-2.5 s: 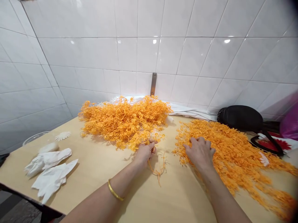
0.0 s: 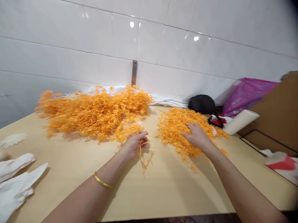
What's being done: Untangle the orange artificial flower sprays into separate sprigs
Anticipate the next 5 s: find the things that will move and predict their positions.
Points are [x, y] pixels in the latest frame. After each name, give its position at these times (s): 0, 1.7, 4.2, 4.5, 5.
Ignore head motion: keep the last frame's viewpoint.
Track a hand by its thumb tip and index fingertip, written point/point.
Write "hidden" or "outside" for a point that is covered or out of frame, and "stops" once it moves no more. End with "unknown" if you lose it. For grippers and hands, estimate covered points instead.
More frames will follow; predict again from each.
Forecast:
branching orange artificial flower spray: [139, 141] [142, 141] [145, 148] [148, 141] [141, 140]
pile of small orange sprigs: [186, 129] [198, 130] stops
right hand: [183, 131]/[185, 125] [144, 132]/[143, 133] [149, 129]/[150, 134] [157, 124]/[156, 123] [158, 126]/[157, 125]

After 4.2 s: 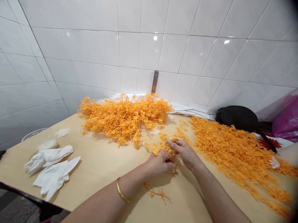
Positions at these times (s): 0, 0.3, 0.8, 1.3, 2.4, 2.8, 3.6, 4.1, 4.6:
branching orange artificial flower spray: [162, 161] [166, 154] [158, 151] [161, 153] [161, 162] [156, 159] [157, 161] [159, 165] [156, 167]
right hand: [168, 141]/[168, 146] [177, 137]/[175, 136] [178, 138]/[177, 137] [164, 144]/[167, 148] [180, 136]/[180, 140] [194, 142]/[193, 144] [170, 141]/[170, 138] [169, 144]/[167, 137] [166, 147]/[162, 137]

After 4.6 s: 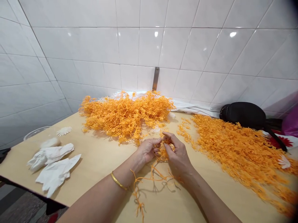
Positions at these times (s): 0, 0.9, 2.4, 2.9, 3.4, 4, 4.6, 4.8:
branching orange artificial flower spray: [156, 166] [159, 166] [156, 167] [160, 164] [163, 166] stops
left hand: [163, 140]/[163, 141] [161, 140]/[160, 142] [162, 134]/[161, 141] [165, 139]/[163, 145] [168, 141]/[168, 144] [169, 142]/[164, 146] [168, 144]/[169, 145] [170, 144]/[170, 147]
right hand: [167, 145]/[162, 135] [164, 143]/[162, 147] [179, 124]/[178, 130] [173, 133]/[171, 141] [166, 141]/[167, 146] [175, 134]/[177, 139] [172, 138]/[173, 135] [169, 139]/[171, 141]

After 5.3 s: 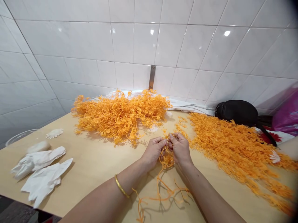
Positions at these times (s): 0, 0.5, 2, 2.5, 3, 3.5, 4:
branching orange artificial flower spray: [163, 170] [166, 163] [161, 165] [159, 167] [153, 158] [157, 154] [160, 152]
left hand: [171, 140]/[169, 145] [165, 135]/[166, 138] [176, 137]/[174, 144] [173, 138]/[171, 146] [157, 127]/[157, 132] [161, 130]/[156, 129] [166, 141]/[164, 141]
right hand: [170, 133]/[172, 137] [174, 129]/[171, 126] [179, 126]/[183, 134] [199, 125]/[201, 131] [188, 132]/[186, 135] [174, 136]/[174, 139] [174, 140]/[168, 133]

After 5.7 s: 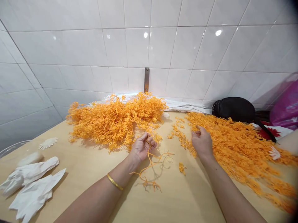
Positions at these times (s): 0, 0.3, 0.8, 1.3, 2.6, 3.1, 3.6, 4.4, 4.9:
branching orange artificial flower spray: [151, 160] [149, 160] [154, 159] [155, 160] [151, 164] [154, 160] [154, 163] [156, 166] [156, 165]
left hand: [147, 131]/[148, 136] [149, 128]/[148, 139] [156, 135]/[156, 144] [153, 135]/[151, 138] [158, 143]/[155, 138] [156, 139]/[154, 138] [154, 136]/[155, 138] [161, 142]/[161, 142] [160, 143]/[160, 142]
right hand: [192, 131]/[193, 129] [172, 132]/[172, 140] [173, 136]/[176, 136] [172, 137]/[174, 137] [156, 148]/[148, 140] [164, 138]/[163, 135] [165, 139]/[160, 136] [165, 140]/[166, 142] [163, 140]/[162, 144]

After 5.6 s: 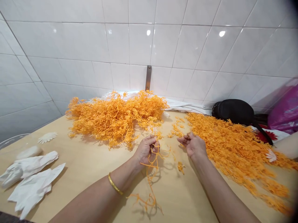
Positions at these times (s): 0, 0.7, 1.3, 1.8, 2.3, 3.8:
branching orange artificial flower spray: [153, 166] [157, 162] [158, 164] [157, 160] [150, 161] [155, 161]
left hand: [160, 138]/[155, 139] [159, 138]/[157, 142] [165, 141]/[161, 144] [167, 140]/[163, 144] [160, 138]/[157, 140] [159, 137]/[160, 141]
right hand: [184, 131]/[185, 134] [166, 136]/[165, 139] [164, 139]/[166, 141] [169, 133]/[171, 138] [167, 138]/[167, 134] [169, 136]/[174, 146]

